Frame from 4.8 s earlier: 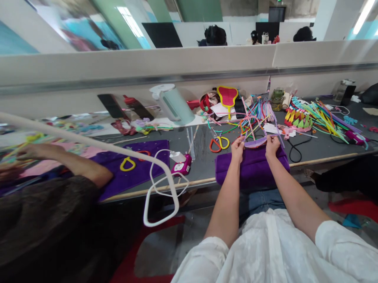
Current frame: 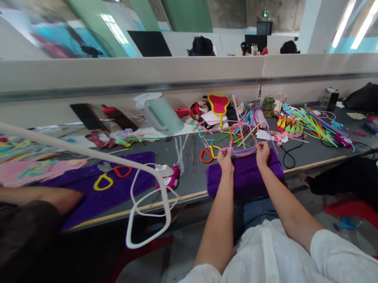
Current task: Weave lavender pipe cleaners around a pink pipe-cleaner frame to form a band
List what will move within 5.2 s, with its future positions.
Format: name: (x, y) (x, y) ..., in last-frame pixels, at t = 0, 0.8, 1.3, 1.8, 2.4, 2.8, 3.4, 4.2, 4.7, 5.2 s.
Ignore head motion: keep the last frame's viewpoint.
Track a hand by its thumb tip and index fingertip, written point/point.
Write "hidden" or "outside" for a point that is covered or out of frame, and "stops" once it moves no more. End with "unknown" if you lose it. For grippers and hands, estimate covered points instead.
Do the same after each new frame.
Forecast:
left hand: (231, 148)/(229, 149) (232, 148)/(229, 149) (231, 148)/(228, 150) (231, 148)/(230, 151) (234, 148)/(232, 149) (232, 148)/(230, 149) (253, 151)/(255, 145) (253, 151)/(256, 147) (252, 148)/(255, 145) (254, 147)/(254, 143)
right hand: (258, 144)/(259, 145) (258, 144)/(260, 144) (259, 145)/(265, 144) (259, 144)/(265, 143) (261, 144)/(267, 143) (260, 144)/(267, 143) (258, 148)/(265, 145) (256, 149)/(256, 149) (255, 148)/(255, 146) unknown

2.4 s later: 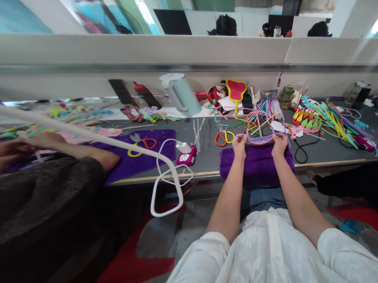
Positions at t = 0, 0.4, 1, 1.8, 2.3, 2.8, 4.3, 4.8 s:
pink pipe-cleaner frame with lavender woven band: (260, 140) (259, 140) (256, 138) (252, 139) (250, 138) (251, 136) (255, 137) (251, 136)
left hand: (247, 136)/(244, 136) (245, 135)/(243, 136) (265, 141)/(268, 135) (265, 141)/(269, 137) (265, 138)/(268, 135) (267, 137)/(267, 134) (267, 140)/(269, 139) (261, 140)/(259, 140)
right hand: (274, 135)/(280, 135) (273, 135)/(280, 135) (271, 138)/(278, 137) (268, 140)/(269, 139) (267, 138)/(268, 136) unknown

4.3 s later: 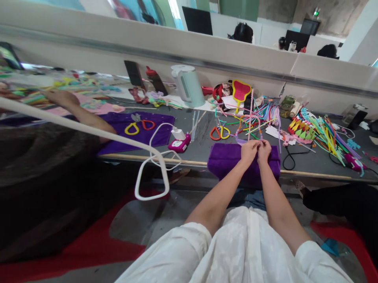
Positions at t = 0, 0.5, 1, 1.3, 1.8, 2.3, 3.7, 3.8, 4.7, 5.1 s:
pink pipe-cleaner frame with lavender woven band: (247, 138) (244, 136) (244, 134) (245, 134) (240, 131) (244, 132) (249, 128) (250, 128) (254, 135) (255, 138)
left hand: (258, 143)/(261, 142) (252, 142)/(251, 141) (250, 140)/(250, 140) (251, 141)/(250, 139) (248, 138)/(247, 139) (249, 139)/(249, 139) (250, 143)/(250, 136) (249, 144)/(250, 138) (243, 133)/(247, 136) (242, 133)/(247, 136)
right hand: (261, 142)/(260, 141) (256, 139)/(257, 139) (259, 134)/(255, 141) (253, 138)/(254, 140) (249, 142)/(251, 146) (255, 139)/(255, 143) (273, 123)/(273, 124) (272, 118)/(273, 120) (269, 137)/(268, 139) (269, 139)/(269, 142)

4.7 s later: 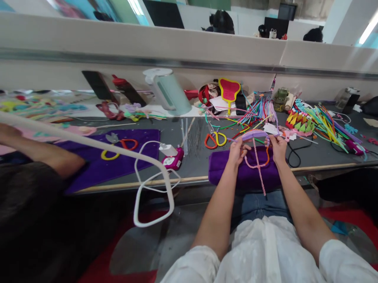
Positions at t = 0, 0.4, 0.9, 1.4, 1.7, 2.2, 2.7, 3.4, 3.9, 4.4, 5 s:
pink pipe-cleaner frame with lavender woven band: (255, 136) (256, 139) (256, 139) (255, 136) (252, 139) (252, 140) (251, 141) (248, 143) (249, 143) (254, 145) (254, 146)
left hand: (243, 137)/(247, 138) (241, 136)/(246, 138) (243, 138)/(243, 141) (261, 150)/(259, 147) (272, 146)/(271, 144) (271, 149)/(269, 149) (269, 149)/(267, 149) (265, 147)/(264, 151) (268, 146)/(268, 148) unknown
right hand: (271, 136)/(270, 138) (271, 138)/(271, 141) (272, 138)/(272, 141) (273, 140)/(271, 143) (273, 143)/(271, 144) (271, 144)/(271, 145) (269, 144)/(269, 146) (265, 146)/(267, 148) (267, 144)/(267, 145) (269, 144)/(271, 146) (267, 146)/(270, 145)

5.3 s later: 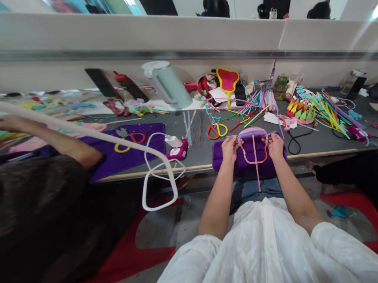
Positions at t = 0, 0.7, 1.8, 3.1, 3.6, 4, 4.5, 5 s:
pink pipe-cleaner frame with lavender woven band: (253, 134) (255, 135) (253, 134) (249, 142) (249, 133) (244, 141) (247, 134) (251, 135)
scissors with orange and yellow handles: (216, 128) (216, 128) (216, 128) (216, 128) (213, 129) (221, 117) (262, 150) (249, 164)
right hand: (272, 132)/(271, 135) (270, 132)/(271, 137) (287, 144)/(289, 140) (232, 127)/(229, 126) (215, 134)/(215, 127) (216, 118)/(221, 115) (257, 158)/(254, 146) (244, 159)/(243, 162)

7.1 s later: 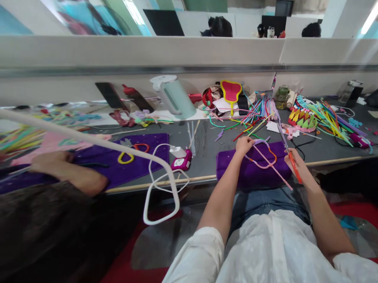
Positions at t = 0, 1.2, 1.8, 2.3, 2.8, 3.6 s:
pink pipe-cleaner frame with lavender woven band: (260, 147) (233, 144) (223, 146) (241, 143) (247, 140) (241, 135)
scissors with orange and yellow handles: hidden (244, 150) (227, 137) (237, 141) stops
left hand: (255, 141)/(253, 143) (226, 140)/(224, 142) (214, 146)/(214, 147) (234, 139)/(232, 140) (243, 134)/(241, 135) (244, 140)/(240, 136)

